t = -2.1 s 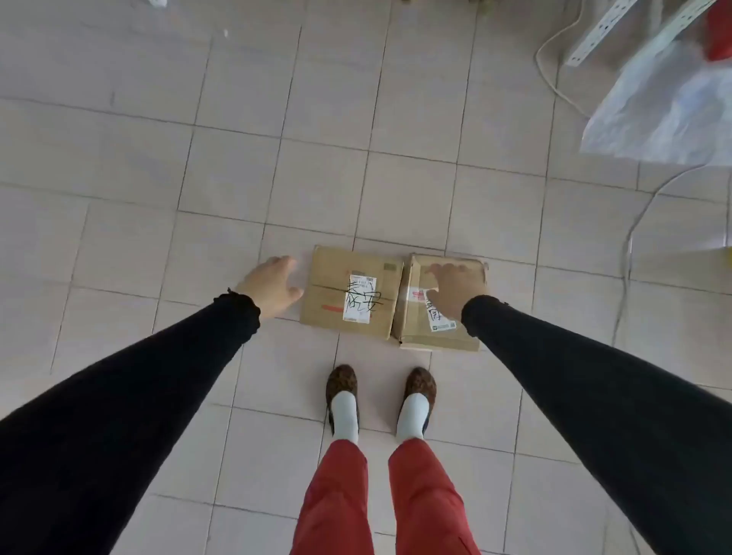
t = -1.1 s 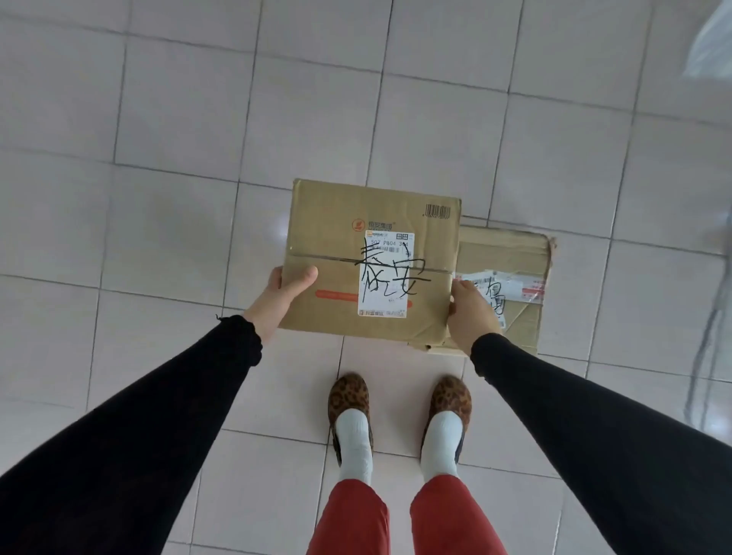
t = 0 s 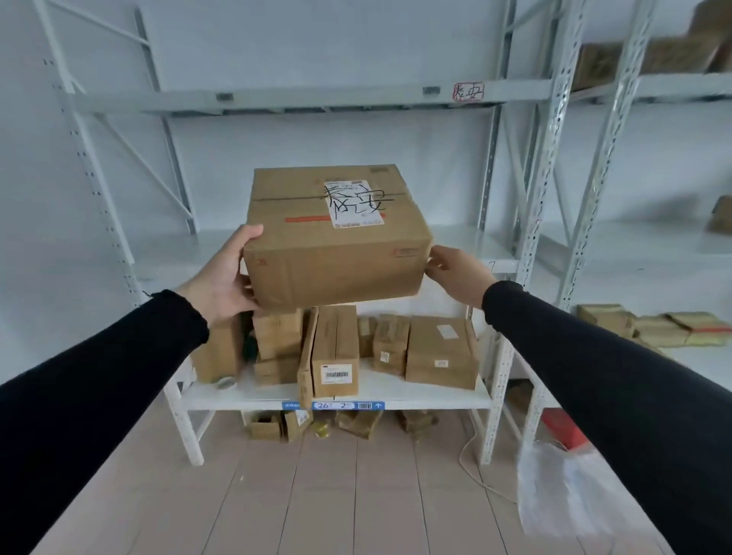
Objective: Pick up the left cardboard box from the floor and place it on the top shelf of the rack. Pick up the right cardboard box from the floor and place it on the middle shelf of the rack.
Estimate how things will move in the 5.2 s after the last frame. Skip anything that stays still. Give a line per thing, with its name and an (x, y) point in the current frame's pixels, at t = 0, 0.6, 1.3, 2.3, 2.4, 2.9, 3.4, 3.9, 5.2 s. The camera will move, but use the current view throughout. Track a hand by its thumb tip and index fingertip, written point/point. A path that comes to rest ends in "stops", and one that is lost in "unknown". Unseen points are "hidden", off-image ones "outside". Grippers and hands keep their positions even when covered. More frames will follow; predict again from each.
cardboard box with red stripe, marked 泰安: (336, 235) (330, 137) (405, 53) (438, 52) (438, 52) (437, 57) (435, 60) stops
left hand: (268, 229)/(278, 239) (271, 125)/(282, 141) (360, 39)/(363, 55) (408, 36)/(411, 48) (407, 42)/(406, 51) (403, 58)/(399, 39) (397, 72)/(389, 49) (376, 83)/(377, 70) (309, 509)/(308, 479)
right hand: (427, 267)/(416, 261) (420, 173)/(420, 168) (470, 98)/(466, 96) (484, 67)/(488, 73) (483, 65)/(488, 72) (473, 72)/(484, 78) (474, 76)/(482, 75) (457, 84)/(456, 78) (407, 532)/(409, 505)

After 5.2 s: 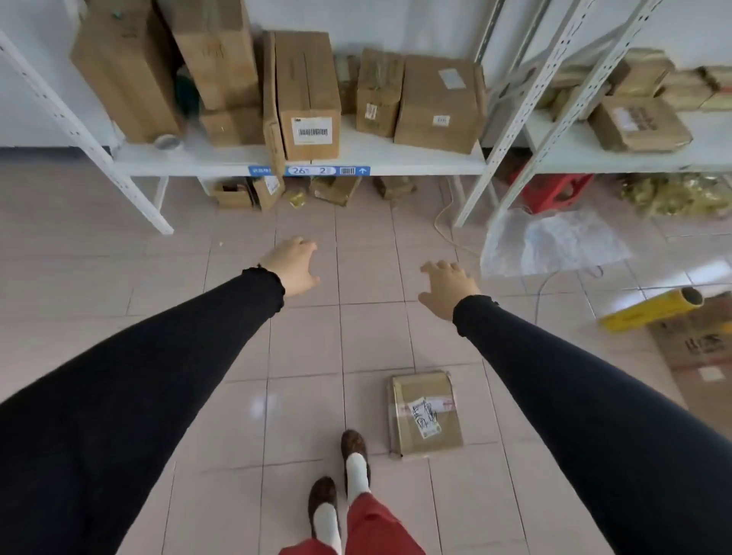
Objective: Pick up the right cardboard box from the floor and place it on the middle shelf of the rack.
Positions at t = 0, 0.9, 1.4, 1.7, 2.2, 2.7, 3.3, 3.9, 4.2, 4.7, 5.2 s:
cardboard box with white and red tape, marked 青岛: (424, 413) (424, 413) (424, 413) (425, 414) (440, 388) (488, 185) outside outside outside outside outside
left hand: (318, 277)/(311, 249) (411, 476)/(397, 457) (403, 451)/(388, 443) (412, 438)/(394, 439) (425, 410)/(404, 409) (479, 235)/(425, 223) outside outside outside outside outside
right hand: (427, 292)/(426, 269) (503, 457)/(495, 442) (475, 446)/(470, 435) (466, 442)/(463, 435) (491, 421)/(486, 413) (620, 244)/(597, 230) (693, 30)/(674, 24) outside outside outside outside

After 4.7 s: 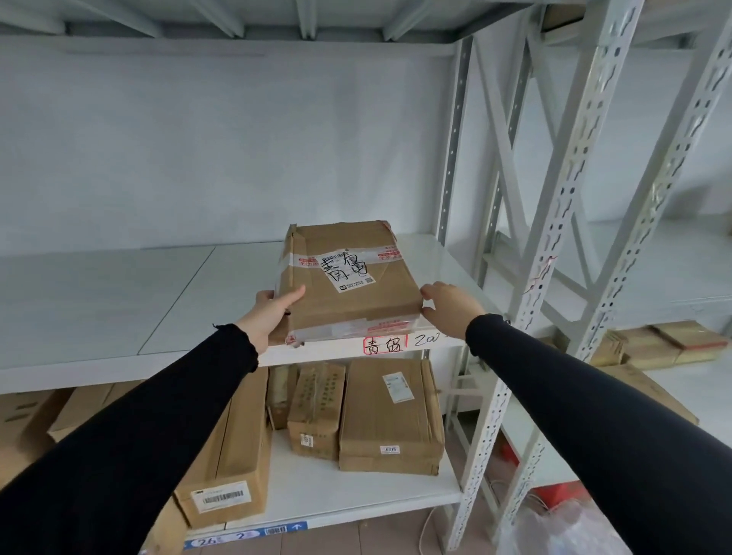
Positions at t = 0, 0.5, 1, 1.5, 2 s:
cardboard box with white and red tape, marked 青岛: (349, 281) (353, 281) (349, 269) (344, 259) (344, 259)
left hand: (305, 282)/(287, 295) (309, 276)/(289, 275) (316, 289)/(310, 278) (313, 277)/(307, 271) (295, 275)/(290, 255)
right hand: (425, 305)/(421, 296) (420, 314)/(419, 298) (390, 287)/(403, 292) (383, 276)/(394, 279) (384, 261)/(389, 248)

